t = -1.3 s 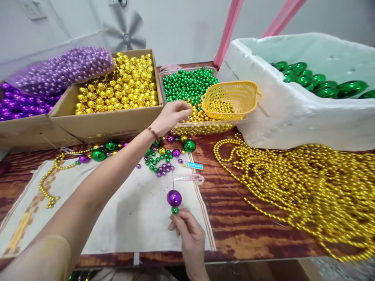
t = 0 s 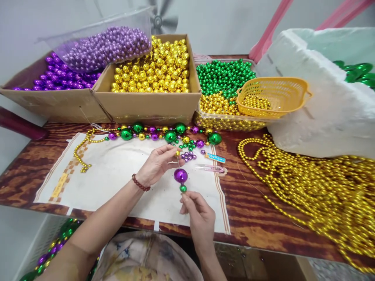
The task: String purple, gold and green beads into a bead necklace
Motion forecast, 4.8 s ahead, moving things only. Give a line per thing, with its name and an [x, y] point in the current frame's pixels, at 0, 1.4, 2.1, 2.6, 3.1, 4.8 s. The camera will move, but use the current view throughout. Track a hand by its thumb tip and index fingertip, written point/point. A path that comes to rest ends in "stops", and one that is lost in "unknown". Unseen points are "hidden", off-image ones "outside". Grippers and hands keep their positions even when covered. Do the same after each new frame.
long beading needle with thread: [180, 169] [226, 209] hidden hidden hidden hidden
large purple bead: [180, 176] hidden [103, 172] hidden hidden hidden
small gold bead: [178, 154] hidden [109, 172] hidden hidden hidden
left hand: [178, 150]/[180, 151] [125, 174]/[123, 178] [113, 169]/[114, 169] [164, 166]/[171, 149] [354, 118]/[350, 113] unknown
right hand: [184, 193]/[181, 198] [249, 199]/[251, 200] unknown

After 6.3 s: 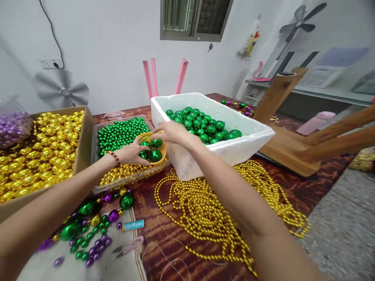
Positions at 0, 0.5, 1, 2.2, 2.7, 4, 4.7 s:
left hand: [150, 165]/[150, 151] [123, 167]/[125, 154] [100, 246]/[108, 230] outside outside outside outside

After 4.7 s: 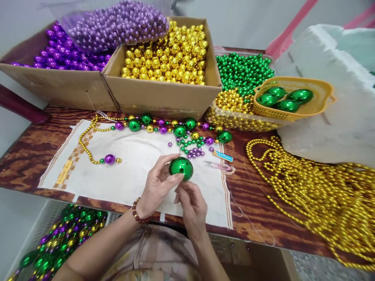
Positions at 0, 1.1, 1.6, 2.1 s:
long beading needle with thread: [183, 180] [183, 165] [179, 169] [179, 169]
jumbo green bead: [181, 169] [192, 178] [188, 182] [188, 181]
left hand: [182, 174]/[179, 157] [173, 144]/[174, 144] [170, 147]/[172, 145] [172, 147]/[175, 145]
right hand: [181, 189]/[177, 186] [192, 191]/[190, 195] [191, 196]/[190, 201] [192, 195]/[191, 202]

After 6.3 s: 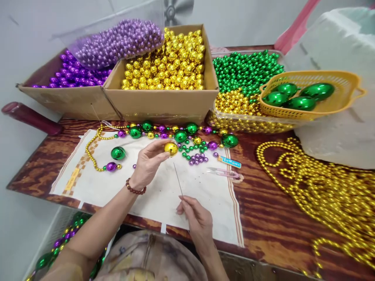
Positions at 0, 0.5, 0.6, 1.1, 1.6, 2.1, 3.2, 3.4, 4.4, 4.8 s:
long beading needle with thread: [178, 180] [179, 179] [181, 180] [197, 169] [224, 178] [214, 174] [188, 180] [187, 180] hidden hidden
large gold bead: [171, 148] [174, 154] [178, 157] [194, 180] [218, 190] [209, 191] [192, 191] [192, 191] hidden hidden
left hand: [170, 154]/[170, 142] [173, 156]/[174, 145] [176, 160]/[176, 148] [192, 186]/[195, 170] [187, 164]/[191, 160] [184, 157]/[188, 156] [179, 152]/[183, 151] [178, 151]/[182, 151] [86, 72]/[89, 72] [105, 86]/[107, 83]
right hand: [184, 202]/[178, 199] [183, 199]/[178, 196] [184, 197]/[179, 195] [189, 191]/[183, 193] [211, 198]/[207, 199] [205, 200]/[201, 199] [198, 206]/[191, 203] [197, 205]/[191, 204] unknown

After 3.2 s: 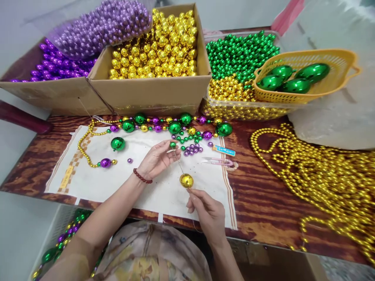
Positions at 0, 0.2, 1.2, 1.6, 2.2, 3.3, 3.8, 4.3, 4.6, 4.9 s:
long beading needle with thread: [182, 170] [182, 170] hidden hidden hidden [177, 167] [170, 163] [173, 164] [175, 165] [178, 168]
large gold bead: [187, 181] [186, 181] hidden hidden hidden [183, 183] [177, 182] [177, 180] [178, 179] [178, 176]
small green bead: [173, 145] [172, 145] hidden hidden hidden [181, 177] [174, 175] [175, 173] [176, 171] [178, 170]
large purple bead: hidden hidden hidden hidden [110, 89] [165, 150] [160, 142] [167, 149] [170, 153] [175, 158]
left hand: [171, 142]/[176, 142] [171, 142]/[175, 142] [67, 61]/[72, 63] [92, 79]/[94, 75] [105, 81]/[113, 79] [168, 158]/[168, 142] [160, 147]/[158, 134] [167, 154]/[166, 140] [169, 159]/[167, 143] [172, 165]/[170, 147]

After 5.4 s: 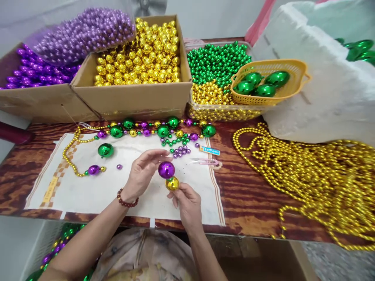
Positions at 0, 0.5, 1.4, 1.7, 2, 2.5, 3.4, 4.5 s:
long beading needle with thread: [170, 178] [181, 170] [173, 167] [166, 168] [164, 167] [166, 168] hidden hidden
large gold bead: [172, 183] [187, 190] [179, 179] [172, 180] [171, 179] [173, 181] [167, 186] [159, 176]
small green bead: [171, 179] [172, 176] [175, 170] [167, 171] [166, 171] [168, 172] hidden hidden
large purple bead: [166, 169] [183, 178] [170, 159] [162, 160] [161, 160] [162, 162] [184, 173] [180, 175]
small gold bead: hidden hidden [157, 138] [146, 142] [146, 143] [147, 145] hidden hidden
left hand: [159, 163]/[164, 152] [212, 93]/[218, 97] [156, 134]/[162, 134] [145, 137]/[152, 137] [146, 138]/[152, 140] [147, 140]/[153, 142] [193, 162]/[192, 169] [196, 177]/[194, 181]
right hand: [174, 186]/[172, 188] [189, 191]/[185, 196] [182, 189]/[181, 191] [175, 188]/[174, 192] [174, 187]/[174, 191] [176, 189]/[176, 191] [196, 166]/[197, 162] unknown

